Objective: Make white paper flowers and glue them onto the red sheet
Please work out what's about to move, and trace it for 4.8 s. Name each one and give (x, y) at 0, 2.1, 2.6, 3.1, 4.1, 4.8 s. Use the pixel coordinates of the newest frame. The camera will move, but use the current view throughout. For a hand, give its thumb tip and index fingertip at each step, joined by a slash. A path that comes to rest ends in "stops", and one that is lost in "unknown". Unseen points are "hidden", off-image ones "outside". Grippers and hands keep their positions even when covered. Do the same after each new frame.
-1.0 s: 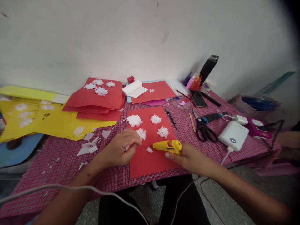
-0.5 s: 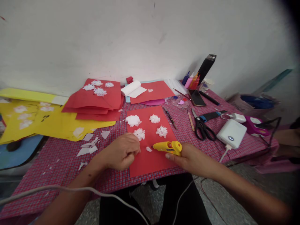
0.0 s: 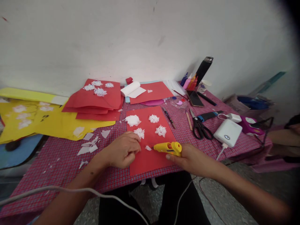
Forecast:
yellow hot glue gun: (169, 148) (189, 127) (175, 124) (171, 129) stops
small white paper petal: (148, 148) (148, 148) (148, 148) (148, 148) (137, 146) (137, 142)
left hand: (132, 154)/(138, 156) (131, 152)/(137, 155) (114, 133)/(120, 134) (121, 131)/(126, 130) (120, 132)/(127, 132) (131, 146)/(137, 143)
right hand: (169, 157)/(163, 154) (191, 132)/(191, 138) (177, 126)/(180, 135) (162, 138)/(162, 140) (138, 146)/(139, 145) (135, 143)/(141, 147)

